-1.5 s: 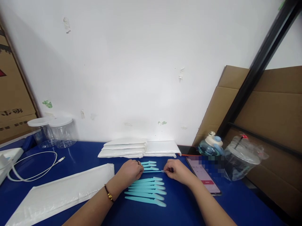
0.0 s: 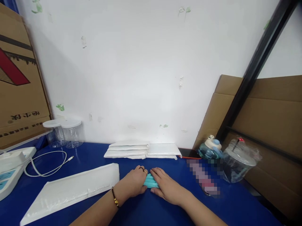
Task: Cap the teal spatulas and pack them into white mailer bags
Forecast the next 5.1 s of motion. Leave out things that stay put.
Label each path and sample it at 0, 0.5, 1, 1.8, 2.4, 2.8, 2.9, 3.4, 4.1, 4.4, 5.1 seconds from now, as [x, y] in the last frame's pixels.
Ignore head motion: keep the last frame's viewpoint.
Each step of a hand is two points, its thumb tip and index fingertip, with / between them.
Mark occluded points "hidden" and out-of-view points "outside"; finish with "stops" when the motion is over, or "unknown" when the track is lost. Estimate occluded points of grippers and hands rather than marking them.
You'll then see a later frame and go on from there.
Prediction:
bunch of teal spatulas: [151, 181] [153, 182] [160, 182] [179, 180] [185, 170] [185, 164] [182, 163] [178, 143] hidden hidden hidden
white bubble mailer bag: [75, 190] [75, 190] [75, 190] [74, 191] [134, 179] [145, 183] [144, 185] [155, 182] [152, 184] [157, 201] [159, 180]
left hand: [145, 188]/[148, 176] [152, 187]/[152, 181] [169, 188]/[164, 189] [90, 211]/[102, 162] [139, 173]/[145, 171] [153, 175]/[158, 171] [156, 179]/[160, 172] [160, 159]/[164, 153] [147, 149]/[157, 147] [153, 156]/[158, 154] [164, 158]/[160, 150]
right hand: [153, 192]/[149, 172] [159, 184]/[155, 178] [156, 171]/[153, 154] [179, 164]/[179, 165] [187, 156]/[186, 158] [187, 151]/[184, 156] [184, 150]/[181, 158] [166, 142]/[162, 143] [170, 143]/[164, 138] [173, 152]/[167, 149] [177, 151]/[175, 154]

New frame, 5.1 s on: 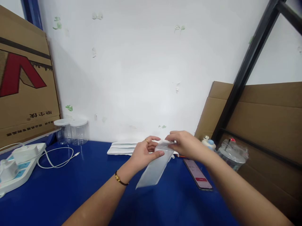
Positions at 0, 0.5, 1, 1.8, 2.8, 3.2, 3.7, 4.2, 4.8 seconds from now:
white bubble mailer bag: [156, 165] [170, 139] [162, 149] stops
white bubble mailer bag: [126, 143] [126, 143] [126, 143] [127, 142] [139, 156] [129, 151] [100, 147] [95, 165] [95, 165]
left hand: [161, 150]/[158, 144] [134, 151]/[135, 151] [130, 152]/[129, 151] [127, 152]/[126, 151] [134, 140]/[128, 135] [126, 134]/[120, 129] [89, 133]/[91, 128] [80, 155]/[33, 159] [135, 167]/[133, 170]
right hand: [171, 145]/[169, 147] [180, 122]/[175, 125] [175, 146]/[173, 144] [143, 141]/[142, 141] [173, 173]/[161, 163] [160, 186]/[158, 163] [157, 184]/[155, 166] [152, 189]/[145, 175] [157, 171]/[152, 166]

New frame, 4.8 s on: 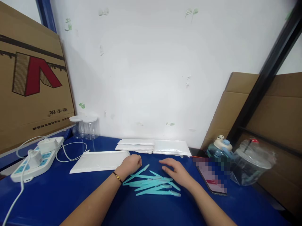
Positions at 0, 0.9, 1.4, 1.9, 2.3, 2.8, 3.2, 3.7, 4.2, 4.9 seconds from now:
teal spatula: [137, 174] [149, 158] [142, 156] [142, 156] [142, 156] [142, 156] [142, 156] hidden hidden hidden
teal spatula: [157, 176] [157, 176] [160, 173] [157, 169] [157, 168] [151, 160] hidden hidden hidden hidden
teal spatula: [172, 183] [172, 183] [172, 183] [172, 183] [172, 183] [172, 183] [161, 165] [151, 156] hidden hidden
teal spatula: hidden [150, 171] [150, 171] [150, 171] [150, 171] [150, 171] [150, 171] [150, 171] [153, 169] [150, 160]
left hand: [141, 163]/[140, 166] [153, 164]/[154, 161] [160, 172]/[159, 172] [157, 172]/[157, 169] [155, 166]/[155, 168] [149, 160]/[150, 159] [157, 171]/[157, 170] [147, 161]/[148, 158] [149, 171]/[149, 171] [146, 182]/[146, 179]
right hand: [163, 169]/[159, 163] [169, 164]/[168, 162] [168, 173]/[170, 174] [168, 170]/[166, 167] [166, 170]/[165, 170] [173, 169]/[173, 170] [171, 174]/[170, 173] [168, 169]/[166, 170] [162, 175]/[161, 173] [157, 179]/[157, 178]

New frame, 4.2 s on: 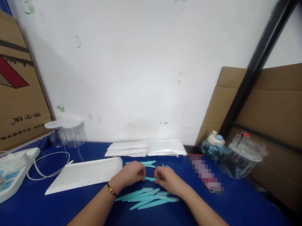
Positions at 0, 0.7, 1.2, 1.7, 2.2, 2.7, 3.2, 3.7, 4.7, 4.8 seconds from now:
teal spatula: [148, 178] [144, 166] hidden hidden hidden hidden hidden hidden hidden hidden
teal spatula: [134, 193] [140, 189] [144, 165] hidden hidden hidden hidden hidden hidden hidden
teal spatula: [143, 195] [143, 195] [143, 195] [150, 182] [144, 169] hidden hidden hidden hidden hidden
teal spatula: [147, 198] [147, 198] [147, 198] [147, 198] [147, 198] [147, 198] [144, 168] hidden hidden hidden
teal spatula: [147, 201] [147, 201] [147, 201] [147, 201] [147, 201] [148, 197] [147, 202] [151, 185] hidden hidden
teal spatula: [158, 203] [158, 203] [158, 203] [158, 203] [158, 203] [158, 203] [158, 203] [158, 203] [156, 185] [149, 180]
clear plastic cap: hidden hidden hidden hidden hidden hidden hidden hidden [167, 186] [167, 179]
left hand: [143, 179]/[143, 178] [141, 192]/[141, 189] [143, 166]/[143, 167] [146, 188]/[146, 184] [140, 166]/[141, 167] [149, 181]/[148, 180] [141, 166]/[141, 167] [149, 186]/[149, 185] [149, 186]/[150, 187] [146, 179]/[146, 182]
right hand: [158, 181]/[157, 179] [152, 187]/[152, 186] [167, 168]/[166, 171] [158, 183]/[159, 183] [168, 169]/[168, 172] [167, 192]/[164, 189] [170, 171]/[169, 172] [160, 187]/[160, 186] [169, 189]/[169, 188] [171, 181]/[172, 181]

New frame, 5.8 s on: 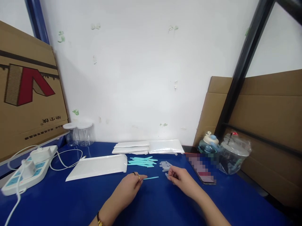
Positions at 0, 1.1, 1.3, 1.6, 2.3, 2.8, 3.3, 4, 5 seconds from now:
teal spatula: [147, 179] [148, 193] stops
clear plastic cap: [167, 175] [161, 194] [160, 192] stops
left hand: [143, 179]/[148, 179] [148, 191]/[152, 184] [147, 169]/[149, 159] [149, 169]/[150, 160] [142, 181]/[145, 178] [145, 181]/[144, 180] [148, 182]/[148, 183] [143, 176]/[143, 178] [143, 174]/[146, 173]
right hand: [169, 177]/[170, 179] [164, 190]/[162, 189] [166, 169]/[165, 160] [162, 172]/[159, 163] [171, 186]/[171, 185] [171, 183]/[168, 185] [161, 182]/[159, 185] [163, 176]/[162, 179] [174, 180]/[175, 180]

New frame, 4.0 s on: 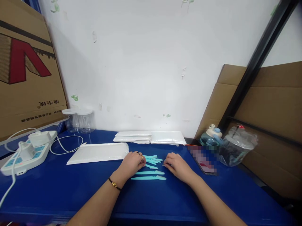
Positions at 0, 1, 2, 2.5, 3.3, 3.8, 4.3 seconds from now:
teal spatula: hidden hidden [148, 164] [152, 168] [148, 167] stops
teal spatula: hidden hidden hidden hidden [148, 153] [152, 155] [151, 163]
left hand: [145, 164]/[144, 166] [144, 162]/[147, 161] [146, 165]/[147, 162] [151, 167]/[151, 163] [144, 153]/[145, 155] [149, 153]/[150, 157] [148, 158]/[149, 156]
right hand: [165, 165]/[164, 168] [176, 168]/[177, 169] [166, 165]/[164, 167] [160, 166]/[158, 168] [173, 164]/[172, 167] [168, 157]/[167, 159] [174, 156]/[172, 157]

